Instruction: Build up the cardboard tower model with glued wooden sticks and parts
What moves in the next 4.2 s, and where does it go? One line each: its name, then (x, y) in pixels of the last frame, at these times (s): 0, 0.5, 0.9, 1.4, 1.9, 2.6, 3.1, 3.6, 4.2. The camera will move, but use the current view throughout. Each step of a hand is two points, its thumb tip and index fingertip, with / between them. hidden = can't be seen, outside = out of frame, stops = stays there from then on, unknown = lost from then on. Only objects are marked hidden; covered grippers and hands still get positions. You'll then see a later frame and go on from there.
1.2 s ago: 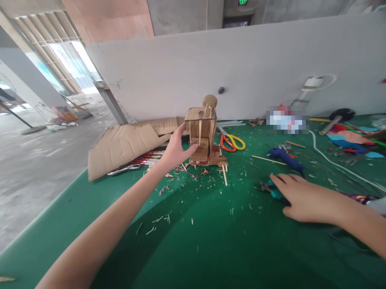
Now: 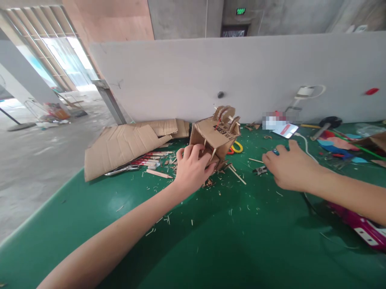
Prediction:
cardboard tower model: (214, 140) (217, 140) (219, 140) (221, 141) (223, 142) (220, 141) (213, 140) stops
teal-handled cutting pliers: (265, 167) (243, 164) (240, 163) (238, 164) (234, 164) hidden hidden (230, 154) (230, 154)
left hand: (213, 162)/(210, 159) (219, 165)/(212, 164) (220, 167)/(213, 164) (220, 167)/(213, 165) (221, 168)/(215, 165) (220, 167)/(214, 165) stops
right hand: (277, 171)/(268, 164) (256, 164)/(256, 162) (246, 167)/(247, 163) (244, 169)/(248, 164) (233, 167)/(242, 163) (238, 165)/(234, 160) unknown

